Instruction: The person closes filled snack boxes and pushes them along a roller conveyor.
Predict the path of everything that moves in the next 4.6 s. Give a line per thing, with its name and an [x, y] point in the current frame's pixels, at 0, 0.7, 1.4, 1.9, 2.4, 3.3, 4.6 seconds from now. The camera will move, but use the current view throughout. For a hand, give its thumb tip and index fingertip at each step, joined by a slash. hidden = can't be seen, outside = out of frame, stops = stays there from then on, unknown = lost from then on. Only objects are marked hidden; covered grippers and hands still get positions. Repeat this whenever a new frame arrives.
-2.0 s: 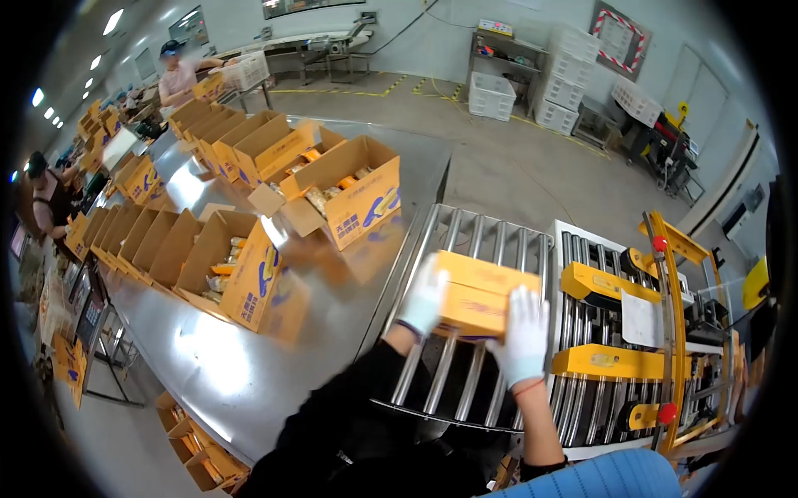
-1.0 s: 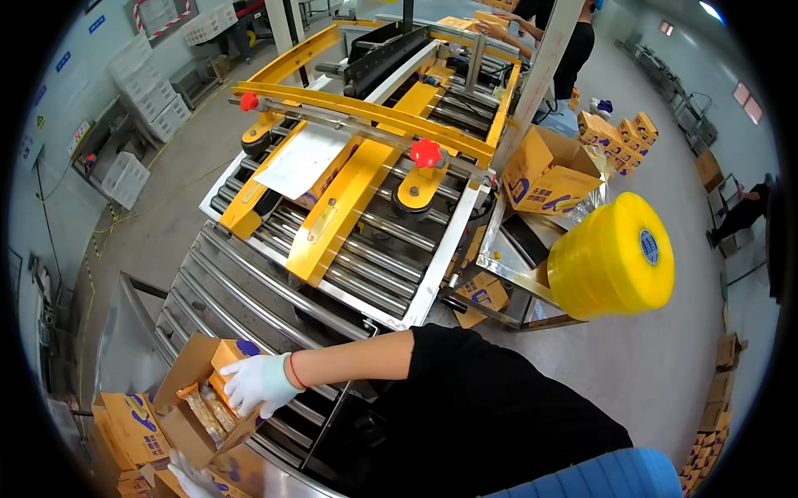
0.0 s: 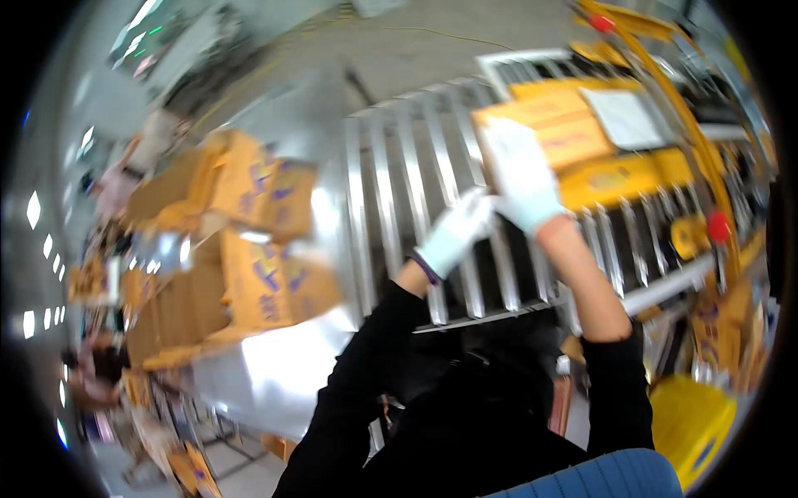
yellow cardboard snack box: [549, 134] [594, 132] hidden hidden hidden hidden hidden
yellow cardboard snack box: [243, 284] [309, 284] [355, 243] [558, 136] [600, 128] hidden hidden
yellow cardboard snack box: [187, 305] [187, 305] [187, 305] [270, 281] [361, 254] [535, 135] hidden
yellow cardboard snack box: hidden [169, 321] [169, 321] [169, 321] [169, 321] [169, 321] [308, 262]
left hand: [474, 204]/[477, 189] [304, 338]/[294, 317] [319, 239]/[315, 228] [271, 269]/[255, 265] [307, 330]/[304, 320] [480, 213]/[475, 194] [331, 224]/[325, 213]
right hand: [492, 172]/[493, 126] [385, 299]/[344, 254] [424, 276]/[396, 218] [516, 164]/[511, 138] [379, 308]/[354, 249] [485, 179]/[481, 118] [430, 286]/[402, 229]

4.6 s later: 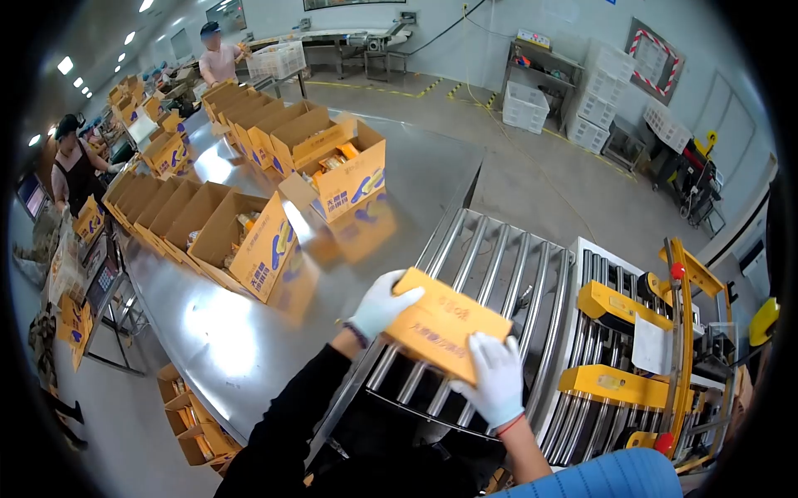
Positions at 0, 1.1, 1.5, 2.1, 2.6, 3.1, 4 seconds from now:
yellow cardboard snack box: [446, 326] [641, 348] hidden hidden hidden hidden hidden
yellow cardboard snack box: [342, 172] [445, 290] [454, 295] [510, 301] [562, 317] [622, 338] hidden
yellow cardboard snack box: [246, 243] [246, 243] [246, 243] [246, 243] [302, 267] [419, 319] [540, 321]
left hand: [422, 289]/[414, 274] [390, 240]/[391, 222] [463, 269]/[454, 280] [480, 283]/[467, 265] [303, 280]/[288, 270] [378, 344]/[372, 330] [514, 302]/[513, 293]
right hand: [458, 384]/[477, 334] [456, 359]/[498, 318] [489, 328]/[490, 313] [495, 338]/[523, 295] [499, 326]/[543, 296] [535, 355]/[572, 323] [515, 350]/[549, 314]

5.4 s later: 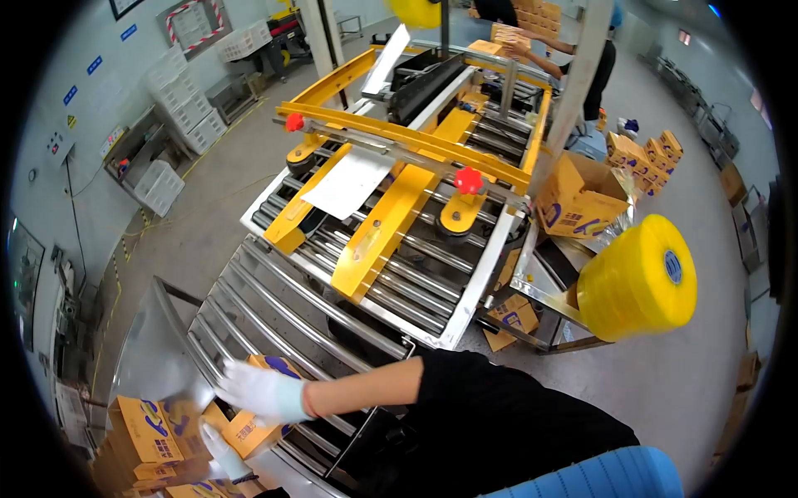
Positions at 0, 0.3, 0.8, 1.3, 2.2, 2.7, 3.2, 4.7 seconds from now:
yellow cardboard snack box: [256, 405] [249, 329] [258, 281] [276, 271] hidden hidden hidden hidden
yellow cardboard snack box: hidden outside outside [222, 485] [249, 319] [292, 274] hidden hidden
yellow cardboard snack box: hidden hidden hidden hidden hidden hidden outside [288, 247]
yellow cardboard snack box: [143, 430] [143, 430] [143, 430] [143, 430] [143, 430] [143, 430] [143, 430] [214, 401]
left hand: [205, 422]/[203, 415] [236, 360]/[237, 350] outside outside [262, 339]/[253, 339] outside [221, 464]/[229, 471] [166, 423]/[159, 419]
right hand: [263, 419]/[224, 385] [280, 353]/[247, 314] [307, 269]/[289, 264] [294, 454]/[247, 445] [283, 335]/[240, 304] [284, 381]/[257, 369] [274, 468]/[249, 458] [277, 440]/[234, 414]

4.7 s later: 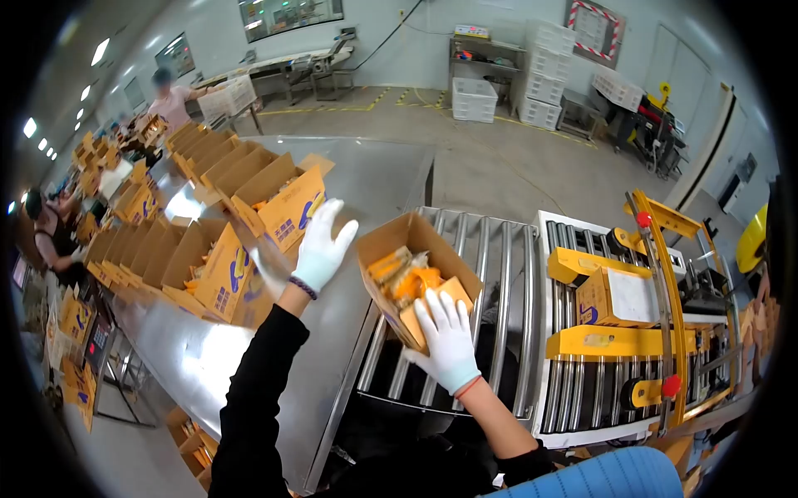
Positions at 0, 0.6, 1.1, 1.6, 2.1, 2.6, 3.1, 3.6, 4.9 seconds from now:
yellow cardboard snack box: [418, 276] [451, 286] [569, 284] [601, 296] [601, 296] hidden hidden hidden hidden
yellow cardboard snack box: [209, 270] [209, 270] [209, 270] [231, 280] [375, 314] [421, 304] [559, 297] [570, 326] hidden
yellow cardboard snack box: [260, 481] [260, 481] [260, 481] [260, 481] [260, 481] [260, 481] [260, 481] [288, 476] [246, 444]
left hand: [359, 230]/[352, 217] [396, 234]/[402, 229] [518, 298]/[523, 301] [213, 280]/[204, 267] [341, 322]/[341, 318] [393, 277]/[400, 273] [373, 354]/[374, 341] [286, 485]/[252, 470] [201, 435]/[180, 422]
right hand: [408, 351]/[421, 304] [420, 317]/[441, 282] [518, 315]/[554, 269] [478, 343]/[483, 319] [400, 380]/[390, 353] [441, 353]/[454, 308] [556, 295]/[559, 270] [516, 357]/[510, 342] [445, 433]/[434, 423]

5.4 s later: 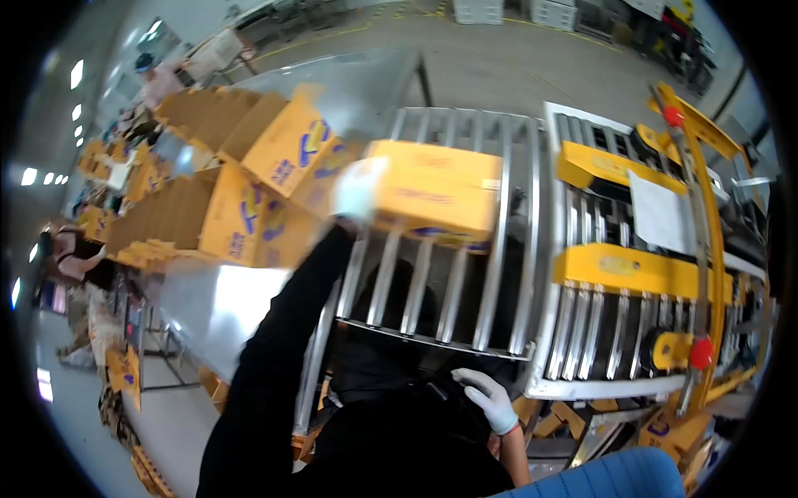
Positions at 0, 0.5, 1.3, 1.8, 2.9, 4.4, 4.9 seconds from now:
yellow cardboard snack box: [434, 193] [526, 167] [604, 212] hidden hidden hidden hidden
yellow cardboard snack box: [284, 143] [284, 143] [391, 207] [415, 215] [622, 204] hidden hidden
yellow cardboard snack box: [247, 128] [247, 128] [247, 128] [247, 128] [387, 159] [623, 212] hidden
yellow cardboard snack box: [228, 218] [228, 218] [228, 218] [228, 218] [228, 218] [310, 215] [285, 190]
left hand: [393, 193]/[380, 167] [493, 210]/[487, 141] [332, 168]/[335, 160] [409, 187]/[394, 172] [334, 111]/[329, 97] [299, 186]/[299, 179] [338, 181]/[318, 160]
right hand: [466, 390]/[459, 372] [466, 371]/[461, 360] [378, 321]/[387, 257] [444, 234]/[462, 172] [379, 252]/[388, 185] [341, 291]/[340, 249] [362, 239]/[377, 170]

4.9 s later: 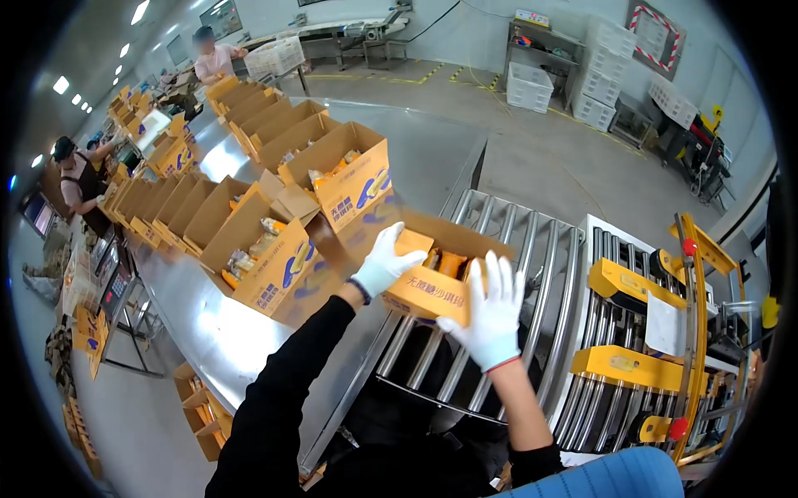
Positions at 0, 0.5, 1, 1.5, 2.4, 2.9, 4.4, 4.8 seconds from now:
yellow cardboard snack box: [443, 271] [596, 311] [662, 365] [662, 365] hidden hidden hidden hidden
yellow cardboard snack box: [258, 255] [258, 255] [259, 270] [410, 326] [629, 304] [648, 325] hidden hidden
yellow cardboard snack box: [339, 174] [339, 174] [339, 174] [339, 174] [379, 171] [453, 288] [642, 338] [642, 338]
yellow cardboard snack box: [218, 218] [218, 218] [218, 218] [218, 218] [218, 218] [218, 218] [374, 297] [393, 295]
left hand: [423, 251]/[399, 221] [548, 302]/[541, 281] [286, 293]/[273, 297] [400, 309]/[394, 304] [369, 181]/[364, 163] [344, 258]/[358, 254] [349, 338]/[349, 323] [371, 286]/[361, 269]
right hand: [442, 314]/[477, 259] [537, 313]/[568, 265] [500, 338]/[510, 310] [435, 341]/[440, 295] [571, 317]/[604, 277] [450, 350]/[452, 310] [437, 343]/[455, 293] [427, 297]/[438, 240]

